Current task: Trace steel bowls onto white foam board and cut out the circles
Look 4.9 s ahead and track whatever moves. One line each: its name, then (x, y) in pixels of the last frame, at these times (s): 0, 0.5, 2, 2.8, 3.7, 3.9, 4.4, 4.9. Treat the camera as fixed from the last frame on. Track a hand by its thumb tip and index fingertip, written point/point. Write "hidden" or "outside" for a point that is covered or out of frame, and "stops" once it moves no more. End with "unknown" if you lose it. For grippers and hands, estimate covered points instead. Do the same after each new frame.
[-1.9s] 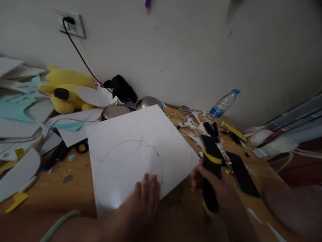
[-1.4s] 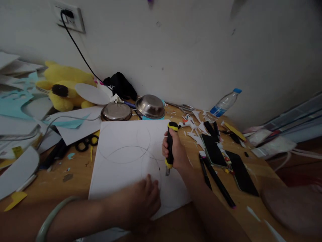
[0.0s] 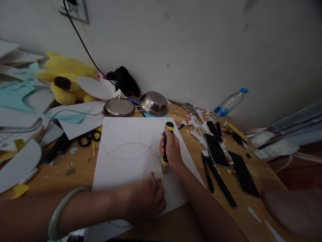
white foam board with traced circles: (142, 169) (139, 170) (142, 166) (142, 166) (142, 166) (142, 166) (148, 163) (146, 165)
black and yellow utility knife: (168, 145) (166, 138) (143, 132) (133, 128) (126, 125) (133, 122) (158, 126) (158, 129)
left hand: (156, 220)/(161, 196) (141, 229)/(149, 209) (155, 196)/(159, 181) (155, 197)/(160, 183) (154, 196)/(159, 186) (157, 194)/(160, 183) (159, 200)/(160, 174) (156, 194)/(158, 166)
right hand: (166, 128)/(164, 135) (165, 121)/(163, 128) (139, 118)/(138, 126) (126, 116)/(127, 126) (121, 115)/(121, 127) (128, 110)/(127, 121) (156, 110)/(156, 119) (158, 113)/(156, 122)

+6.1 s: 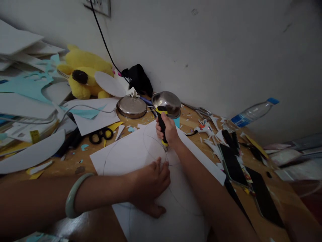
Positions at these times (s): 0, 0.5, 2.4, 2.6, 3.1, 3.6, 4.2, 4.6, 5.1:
white foam board with traced circles: (157, 171) (157, 171) (149, 177) (151, 183) stops
black and yellow utility knife: (163, 128) (161, 126) (179, 133) (187, 141) (186, 141) (185, 140) (185, 138) (183, 135) (184, 135)
left hand: (164, 214)/(168, 174) (164, 214)/(168, 175) (166, 193)/(167, 165) (174, 215)/(173, 173) (175, 215)/(173, 175) (175, 215)/(172, 178) (175, 215)/(172, 178) (174, 215)/(172, 178) (172, 204)/(173, 177)
right hand: (162, 111)/(158, 120) (161, 109)/(156, 119) (183, 113)/(178, 125) (193, 123)/(186, 133) (193, 123)/(186, 133) (192, 123)/(185, 132) (192, 121)/(184, 130) (189, 119)/(182, 128) (187, 118)/(182, 128)

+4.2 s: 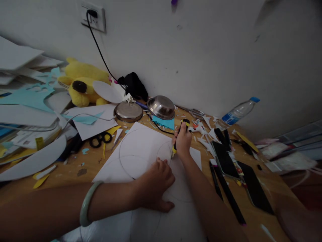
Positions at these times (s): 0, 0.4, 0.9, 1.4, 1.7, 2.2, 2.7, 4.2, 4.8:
black and yellow utility knife: (179, 138) (177, 135) (178, 135) (180, 136) (177, 135) (177, 135) (186, 131) (175, 131) (170, 125)
left hand: (172, 209)/(169, 175) (172, 209)/(169, 176) (169, 199)/(170, 174) (169, 191)/(172, 162) (168, 193)/(172, 163) stops
right hand: (184, 122)/(178, 131) (181, 120)/(176, 129) (179, 119)/(175, 128) (182, 121)/(179, 129) (179, 120)/(176, 129) (179, 120)/(176, 128) (189, 118)/(184, 125) (175, 115)/(172, 125) (168, 110)/(167, 119)

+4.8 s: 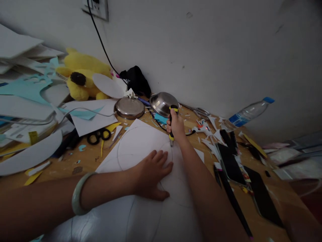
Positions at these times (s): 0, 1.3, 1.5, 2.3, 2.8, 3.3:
black and yellow utility knife: (173, 124) (171, 122) (168, 121) (158, 115) (154, 114) (150, 112)
right hand: (172, 108)/(170, 117) (171, 105)/(167, 115) (167, 104)/(164, 114) (155, 102)/(154, 112) (149, 101)/(148, 111) (143, 100)/(143, 110)

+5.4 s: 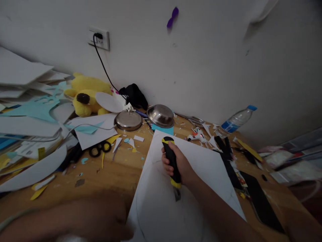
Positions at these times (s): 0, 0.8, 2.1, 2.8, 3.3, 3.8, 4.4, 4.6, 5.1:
black and yellow utility knife: (173, 166) (139, 187) (134, 188) (137, 183) (137, 178) (132, 178) (136, 173) (136, 172) (143, 168)
right hand: (168, 141)/(164, 152) (124, 175)/(131, 172) (121, 210)/(120, 182) (127, 194)/(133, 186) (127, 185)/(134, 180) (120, 197)/(124, 187) (126, 183)/(135, 180) (126, 182)/(135, 180) (134, 168)/(137, 170)

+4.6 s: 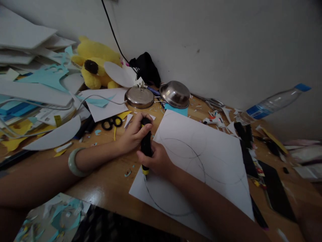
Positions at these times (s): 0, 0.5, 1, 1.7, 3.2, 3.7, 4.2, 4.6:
black and yellow utility knife: (146, 147) (154, 143) (149, 146) (149, 145) (148, 145) (149, 143) (149, 139) (149, 139)
left hand: (151, 124)/(151, 121) (147, 123)/(156, 116) (150, 130)/(150, 118) (149, 129)/(149, 118) (154, 143)/(150, 120) (156, 140)/(153, 117) (156, 133)/(153, 113) (155, 134)/(153, 109)
right hand: (136, 155)/(145, 154) (145, 142)/(148, 145) (139, 149)/(143, 149) (138, 148)/(142, 148) (135, 161)/(143, 158) (137, 154)/(141, 151) (138, 146)/(140, 139) (136, 154)/(138, 145)

